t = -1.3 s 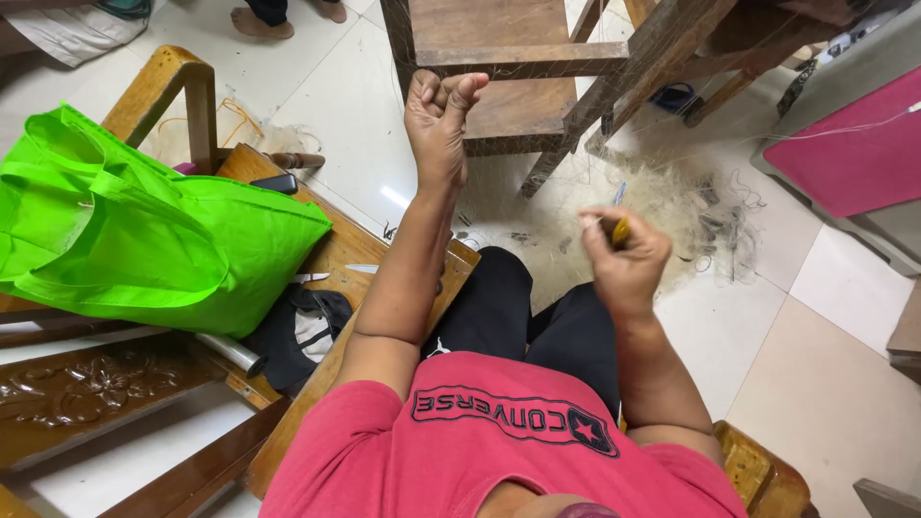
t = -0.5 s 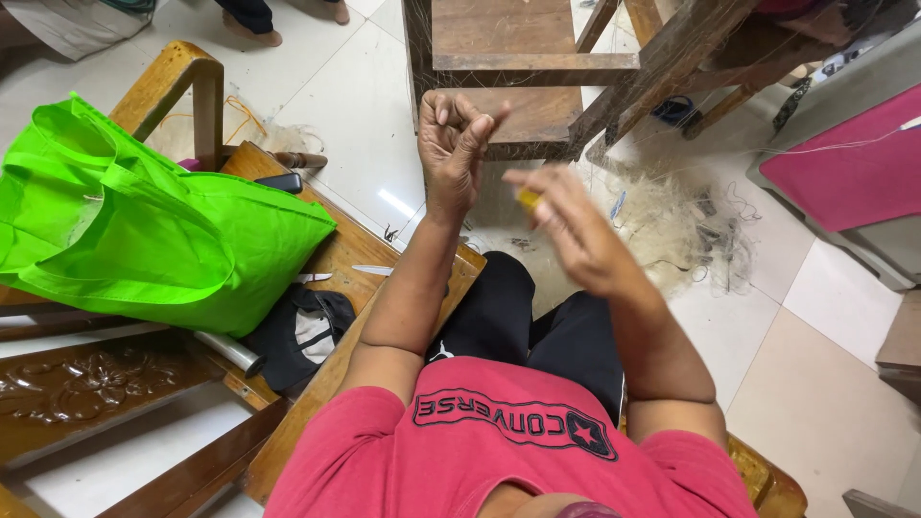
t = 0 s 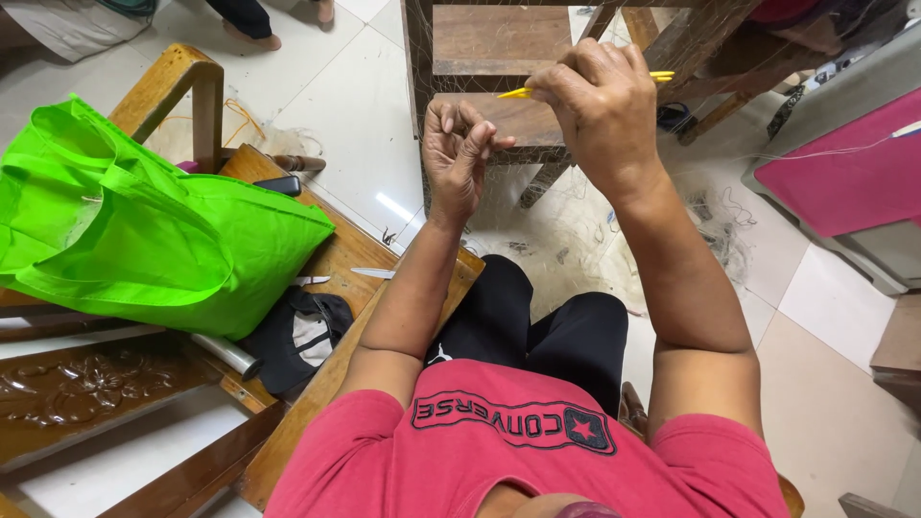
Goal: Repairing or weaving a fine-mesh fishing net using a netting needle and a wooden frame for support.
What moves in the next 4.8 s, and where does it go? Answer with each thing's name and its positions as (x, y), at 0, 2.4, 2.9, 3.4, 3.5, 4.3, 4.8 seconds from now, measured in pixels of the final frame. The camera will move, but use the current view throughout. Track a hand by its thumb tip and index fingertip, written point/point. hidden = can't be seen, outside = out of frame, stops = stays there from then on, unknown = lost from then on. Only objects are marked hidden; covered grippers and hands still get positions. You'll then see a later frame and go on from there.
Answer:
yellow netting needle: (587, 85) (537, 5) (542, 6) (536, 21) (537, 23) outside outside
right hand: (532, 76)/(538, 82) outside/(550, 5) outside/(562, 16) (537, 23)/(523, 38) (536, 27)/(523, 40) outside/(556, 9) outside/(544, 13)

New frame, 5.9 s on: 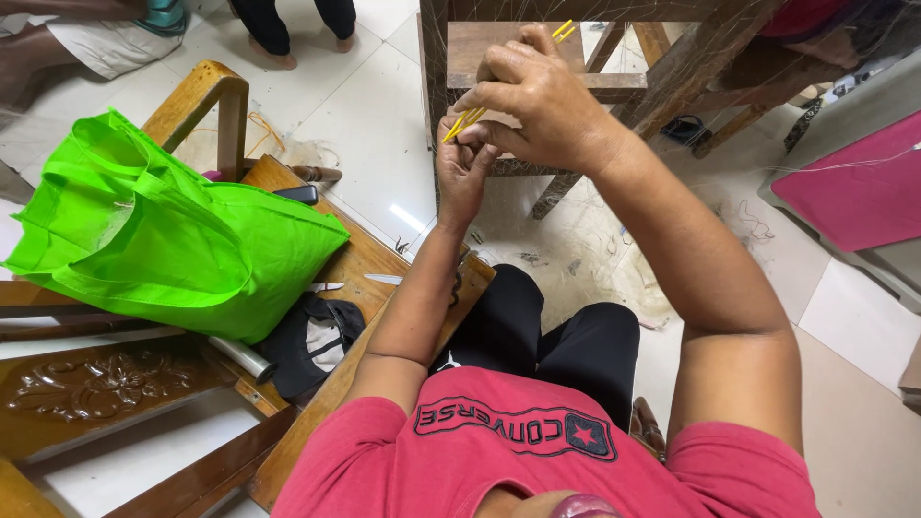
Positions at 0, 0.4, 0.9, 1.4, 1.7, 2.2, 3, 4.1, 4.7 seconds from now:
yellow netting needle: (504, 86) (473, 136) (419, 332) (426, 330) (456, 282) (483, 174) (531, 144) (544, 120) (507, 131)
fine translucent fishing net: (554, 86) (556, 90) (548, 93) (550, 94) (544, 95) (540, 93) (542, 85) (528, 76) (529, 77)
left hand: (496, 142)/(475, 127) (489, 148)/(469, 130) (489, 139)/(465, 145) (481, 141)/(487, 134) (472, 132)/(472, 134) (472, 125)/(469, 124) (460, 119)/(463, 124) (456, 115)/(459, 121) (472, 122)/(472, 126)
right hand: (459, 131)/(459, 106) (437, 165)/(437, 174) (415, 338)/(408, 334) (420, 337)/(417, 332) (452, 286)/(447, 282) (473, 175)/(485, 170) (515, 148)/(520, 137) (510, 113)/(510, 114) (473, 130)/(469, 123)

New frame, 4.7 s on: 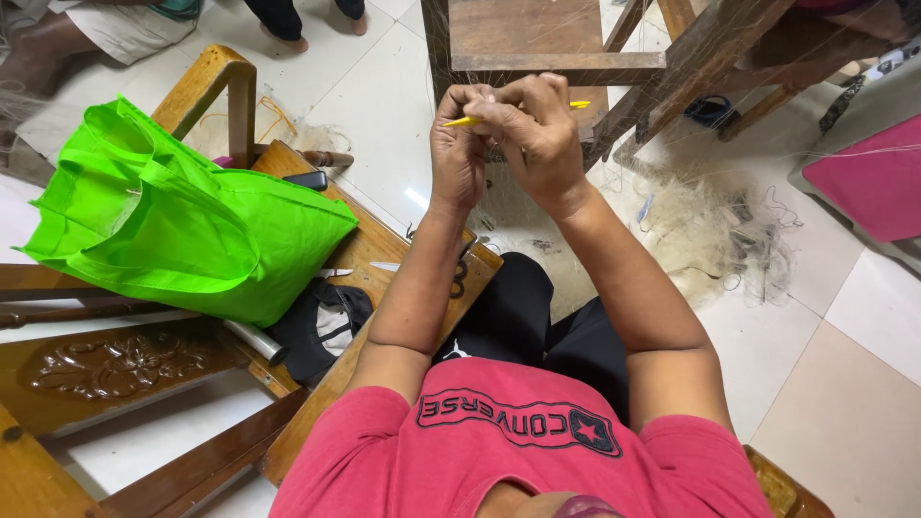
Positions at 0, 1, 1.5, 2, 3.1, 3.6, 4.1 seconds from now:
yellow netting needle: (515, 114) (576, 217) (619, 31) (588, 12) (522, 62) (660, 46) hidden
fine translucent fishing net: (540, 55) (543, 72) (538, 85) (543, 88) (562, 58) (560, 80) (561, 78)
left hand: (479, 104)/(480, 108) (473, 100)/(473, 94) (480, 102)/(484, 86) (500, 102)/(498, 95) (504, 104)/(504, 104) (501, 103)/(502, 106) (501, 115)/(500, 116)
right hand: (480, 113)/(475, 105) (540, 204)/(531, 188) (560, 26)/(546, 28) (528, 26)/(520, 26) (504, 76)/(522, 96) outside/(612, 36) unknown

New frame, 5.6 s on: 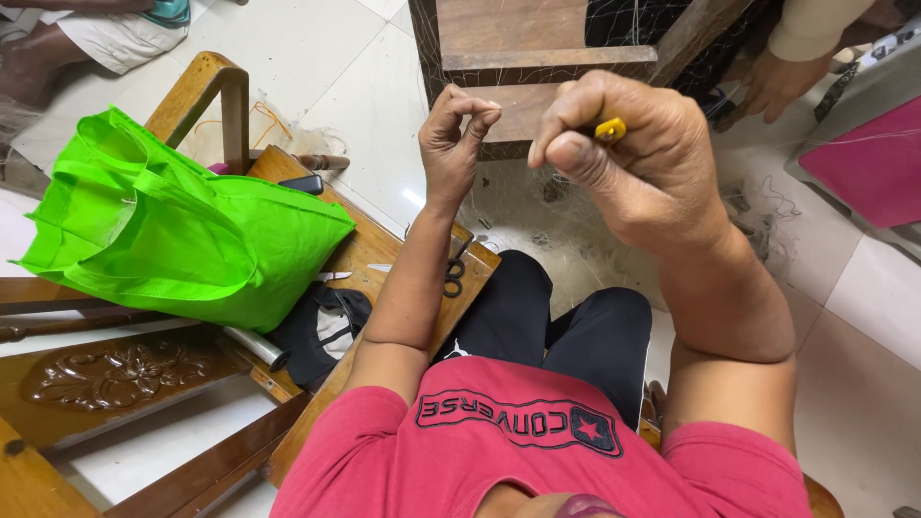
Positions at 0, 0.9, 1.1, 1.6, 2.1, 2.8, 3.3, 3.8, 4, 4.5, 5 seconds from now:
yellow netting needle: (610, 131) (548, 106) (543, 111) (538, 110) (486, 104) (542, 152) (516, 207) (471, 214) (487, 210) (577, 275) (525, 117)
fine translucent fishing net: (540, 65) (523, 56) (527, 55) (525, 56) (532, 45) (523, 64) (513, 68) (517, 70) stops
left hand: (497, 112)/(492, 108) (467, 104)/(493, 116) (471, 107)/(498, 120) (480, 112)/(497, 121) (481, 114)/(497, 109) (477, 111)/(489, 124) (482, 103)/(489, 107) (472, 133)/(480, 132) (480, 133)/(480, 133) (472, 123)/(472, 125) (455, 127)/(462, 129)
right hand: (550, 143)/(541, 153) (518, 83)/(524, 82) (511, 86)/(520, 82) (508, 88)/(518, 83) (467, 106)/(472, 81) (511, 160)/(514, 137) (489, 183)/(479, 178) (459, 185)/(447, 174) (473, 187)/(461, 164) (561, 250)/(582, 239) (525, 109)/(512, 105)

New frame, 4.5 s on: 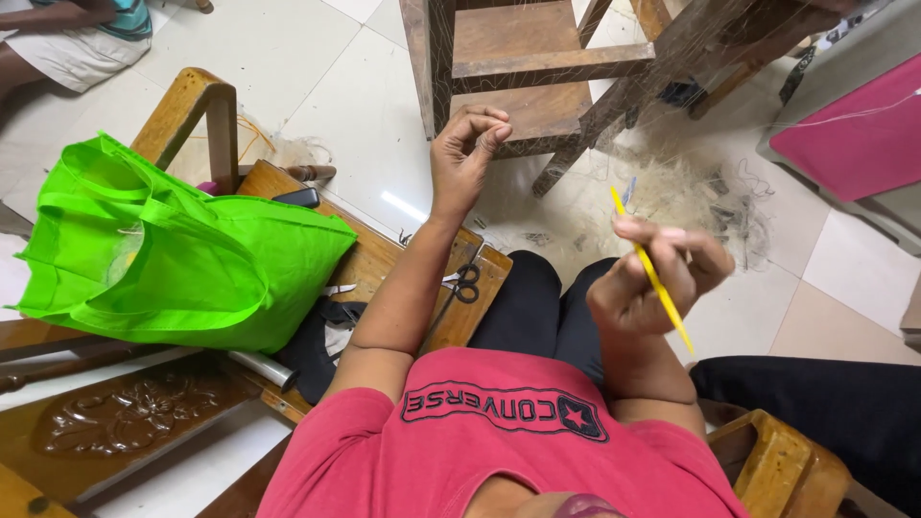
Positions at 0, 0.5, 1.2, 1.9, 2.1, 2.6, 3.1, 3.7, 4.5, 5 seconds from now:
yellow netting needle: (652, 272) (568, 117) (582, 109) (591, 223) (686, 187) (637, 201) (662, 174) (597, 135) (560, 127) (506, 164)
fine translucent fishing net: (550, 75) (559, 76) (569, 75) (575, 86) (578, 93) (587, 88) (572, 72) (576, 61) (563, 59) (568, 68)
left hand: (508, 126)/(508, 127) (499, 131)/(504, 133) (514, 134)/(518, 139) (524, 135)/(525, 141) (526, 134)/(524, 143) (526, 135)/(523, 131) (532, 122)/(518, 110) (513, 107)/(529, 122) (508, 111)/(527, 136) (513, 113)/(519, 143)
right hand: (633, 249)/(654, 237) (570, 109)/(555, 106) (564, 114)/(552, 116) (583, 222)/(581, 224) (667, 195)/(666, 184) (599, 200)/(582, 200) (608, 167)/(597, 173) (607, 124)/(577, 89) (548, 105)/(551, 85) (512, 162)/(506, 156)

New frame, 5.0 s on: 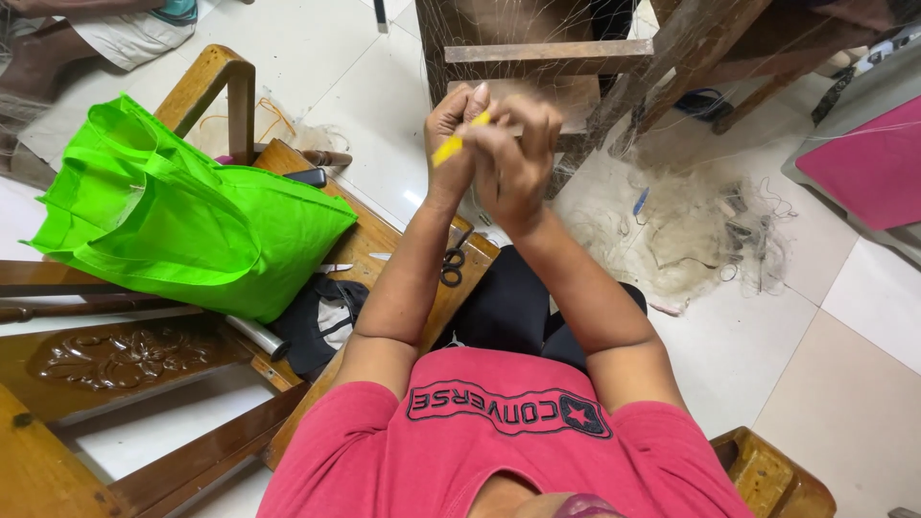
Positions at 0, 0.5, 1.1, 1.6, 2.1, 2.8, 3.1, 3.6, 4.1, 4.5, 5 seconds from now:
yellow netting needle: (466, 135) (574, 158) (549, 243) (514, 223) (558, 103) (485, 113) (505, 156) (549, 234) (516, 235) (476, 233) (435, 230)
fine translucent fishing net: (540, 50) (555, 66) (559, 70) (557, 70) (541, 57) (545, 53) (543, 66) (547, 72) (567, 67) (565, 102) (565, 102)
left hand: (485, 91)/(492, 122) (489, 89)/(505, 109) (506, 88)/(496, 110) (494, 112)/(486, 119) (466, 99)/(492, 121) (468, 110)/(489, 123) (468, 98)/(487, 121) (471, 94)/(492, 114) (480, 90)/(477, 96) (412, 150)/(402, 110) (447, 233)/(460, 231)
right hand: (471, 132)/(469, 128) (556, 164)/(552, 151) (521, 223)/(514, 219) (491, 206)/(484, 195) (518, 81)/(516, 64) (468, 116)/(476, 83) (521, 155)/(512, 160) (544, 218)/(538, 209) (494, 233)/(487, 232) (468, 240)/(455, 217) (441, 252)/(432, 226)

